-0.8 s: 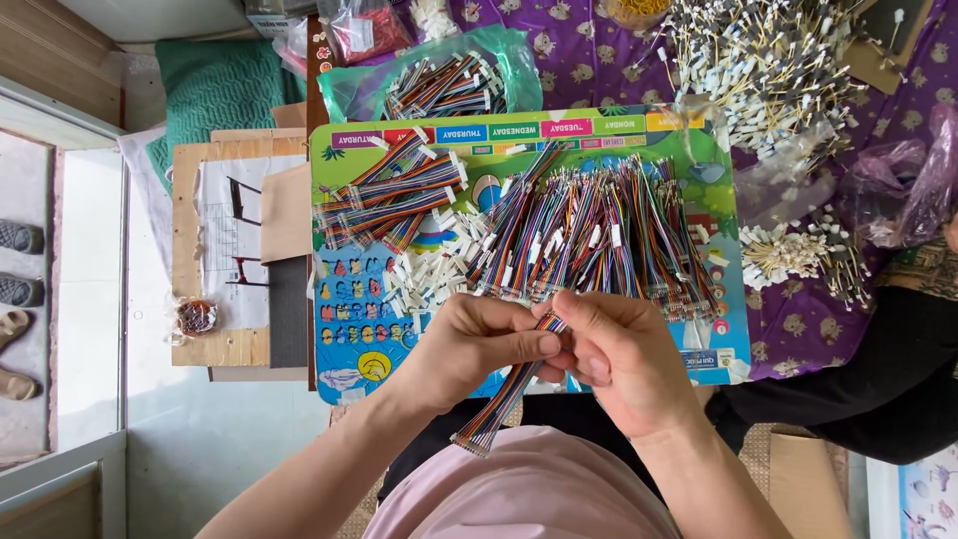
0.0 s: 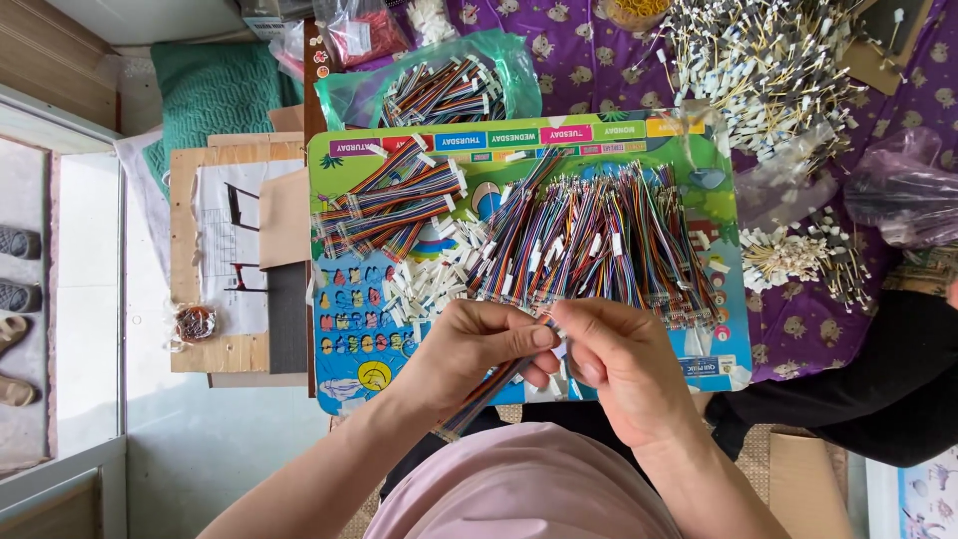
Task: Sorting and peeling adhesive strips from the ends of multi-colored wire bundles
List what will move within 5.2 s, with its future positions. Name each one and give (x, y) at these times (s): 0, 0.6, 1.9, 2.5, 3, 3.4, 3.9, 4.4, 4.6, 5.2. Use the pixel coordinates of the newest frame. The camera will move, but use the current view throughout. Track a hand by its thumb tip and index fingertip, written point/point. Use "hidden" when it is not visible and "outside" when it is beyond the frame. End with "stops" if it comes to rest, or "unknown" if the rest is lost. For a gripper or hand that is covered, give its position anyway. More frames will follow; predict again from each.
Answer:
multi-colored wire bundle: (488, 391) (471, 390) (452, 372) (455, 379) (448, 373) (415, 373) (530, 338) (526, 331) (418, 233) (399, 209)
left hand: (548, 341)/(557, 344) (539, 376)/(544, 390) (529, 375)/(525, 388) (531, 383)/(528, 396) (530, 374)/(519, 389) (534, 366)/(520, 387) (526, 349)/(502, 383) (519, 332)/(495, 355) (467, 261)/(447, 279) (522, 300)/(506, 300)
right hand: (560, 313)/(554, 330) (558, 337)/(552, 321) (561, 361)/(544, 351) (558, 371)/(544, 362) (547, 367)/(542, 361) (540, 363)/(537, 364) (536, 354)/(536, 349) (541, 338)/(540, 327) (550, 310)/(544, 302) (595, 302)/(581, 294)

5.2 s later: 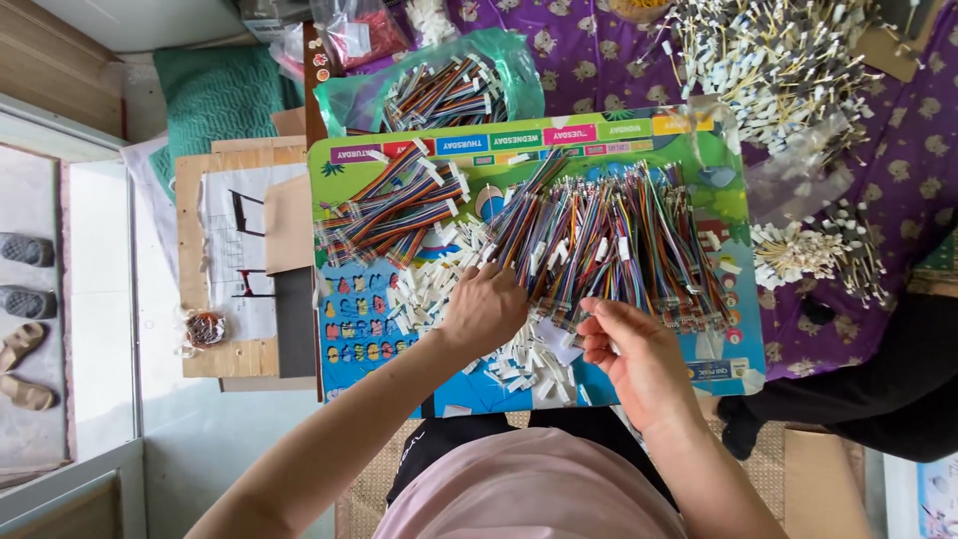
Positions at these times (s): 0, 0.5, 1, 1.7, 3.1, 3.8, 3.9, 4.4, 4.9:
multi-colored wire bundle: (557, 269) (558, 268) (519, 274) (507, 317) (500, 387) (479, 400) (477, 401) (472, 406) (462, 391)
left hand: (527, 305)/(511, 306) (558, 333)/(545, 348) (535, 347)/(558, 376) (503, 258)/(524, 264) (553, 332)/(559, 344) (545, 377)/(553, 392) (542, 374)/(552, 388) (546, 392)/(556, 404) (536, 390)/(539, 404)
right hand: (601, 310)/(586, 302) (567, 319)/(556, 328) (535, 356)/(535, 384) (526, 397)/(541, 427) (541, 309)/(524, 298) (566, 336)/(554, 306) (565, 337)/(545, 313) (556, 365)/(535, 359) (572, 374)/(553, 370)

